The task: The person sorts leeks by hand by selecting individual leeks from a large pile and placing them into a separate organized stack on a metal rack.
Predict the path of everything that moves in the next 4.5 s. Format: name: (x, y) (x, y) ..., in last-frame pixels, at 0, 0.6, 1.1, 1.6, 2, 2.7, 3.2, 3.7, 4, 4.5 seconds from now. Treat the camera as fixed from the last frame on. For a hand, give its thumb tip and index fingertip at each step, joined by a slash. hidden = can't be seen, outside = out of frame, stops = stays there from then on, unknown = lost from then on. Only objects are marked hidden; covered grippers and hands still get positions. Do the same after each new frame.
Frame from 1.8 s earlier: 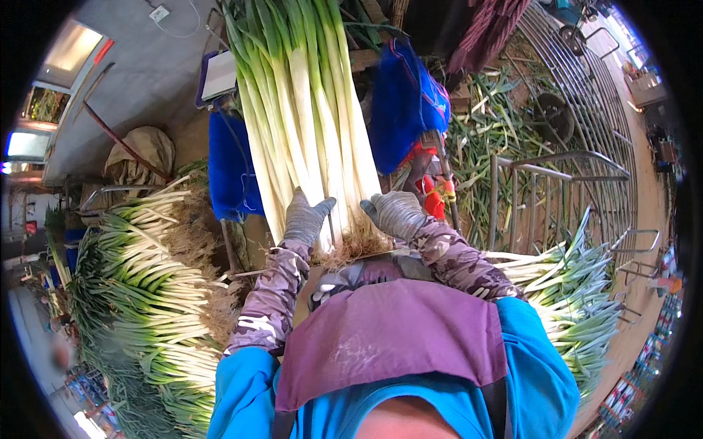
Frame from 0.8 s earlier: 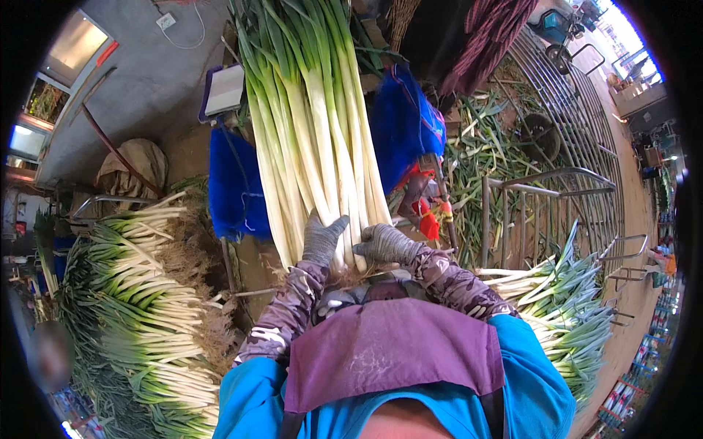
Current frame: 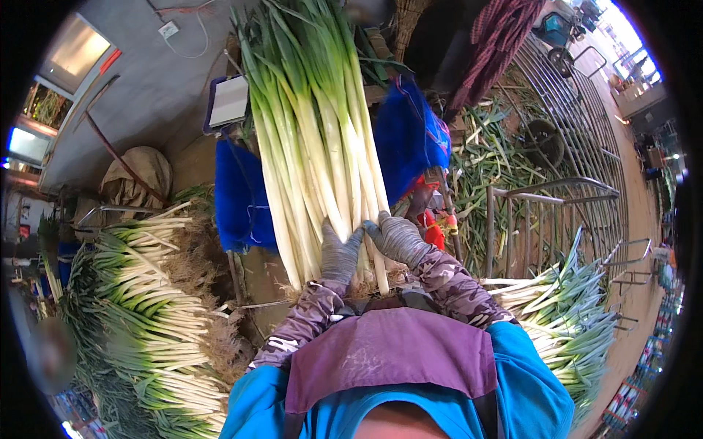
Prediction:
single thin leek: hidden hidden hidden (375, 154) (377, 143) (359, 95) (363, 91) (381, 105) (375, 143) (375, 141)
left hand: (364, 228)/(333, 215) (359, 218)/(327, 202) (352, 222)/(327, 198) (338, 226)/(321, 206) (350, 222)/(343, 202) (364, 245)/(365, 216) (367, 250)/(367, 227) (363, 240)/(365, 215) (333, 238)/(331, 217) (338, 233)/(345, 208)
right hand: (367, 225)/(384, 223) (365, 225)/(383, 226) (366, 250)/(379, 250) (367, 246)/(375, 236) (381, 251)/(395, 246) (391, 173)/(395, 166) (364, 131)/(369, 120) (381, 130)/(383, 128) (375, 181)/(383, 167) (377, 152)/(382, 154)

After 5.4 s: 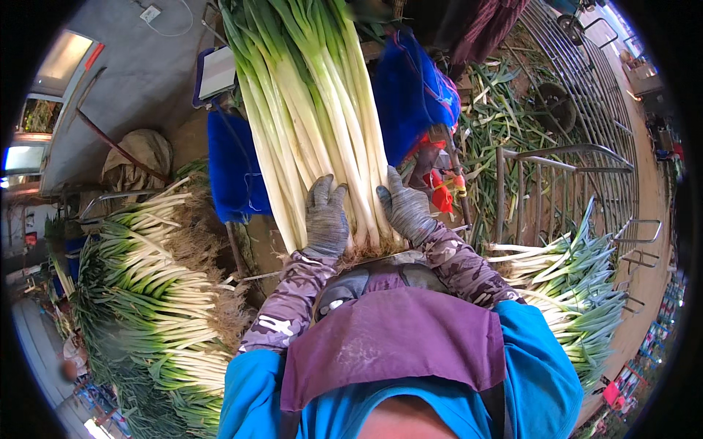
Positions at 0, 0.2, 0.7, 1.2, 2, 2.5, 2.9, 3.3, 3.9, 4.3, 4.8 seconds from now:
left hand: (336, 205)/(336, 184) (345, 204)/(341, 175) (352, 220)/(345, 191) (354, 110)/(356, 92) (363, 86)/(370, 65) (370, 101)/(373, 80) (306, 80)/(303, 51) (343, 89)/(345, 67) (355, 138)/(363, 124) (346, 133)/(351, 120) (476, 259)/(484, 245)
right hand: (380, 190)/(394, 166) (382, 189)/(395, 166) (380, 200)/(394, 173) (373, 144)/(375, 134) (378, 160)/(383, 138) (354, 193)/(361, 156) (351, 201)/(363, 160) (337, 213)/(356, 166) (343, 231)/(358, 189) (490, 258)/(490, 255) (519, 266)/(524, 278)

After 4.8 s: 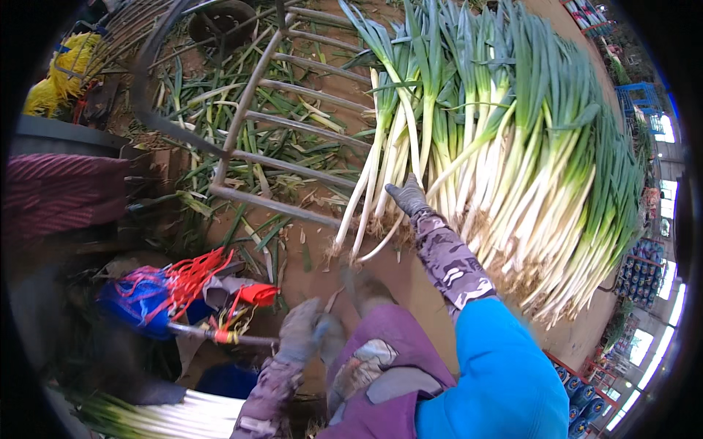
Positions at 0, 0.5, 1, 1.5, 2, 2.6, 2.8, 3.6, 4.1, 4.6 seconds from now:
small bunch of leeks: (393, 148) (391, 136) (378, 124) (392, 123) (380, 126) (383, 156) (391, 159) (361, 188) (364, 169) (367, 190)
left hand: (327, 323)/(315, 299) (351, 237)/(341, 215) (364, 233)/(355, 211) (379, 217)/(364, 197) (370, 233)/(361, 218) (362, 282)/(349, 248) (364, 293)/(341, 249) (356, 303)/(321, 272) (361, 311)/(344, 286) (364, 324)/(350, 299)
right hand: (385, 189)/(411, 174) (381, 184)/(405, 173) (372, 169)/(372, 168) (372, 203)/(374, 218) (395, 156)/(395, 166) (362, 227)/(357, 230) (377, 239)/(358, 234) (351, 262)/(336, 264) (349, 242)/(341, 249) (360, 236)/(343, 241)

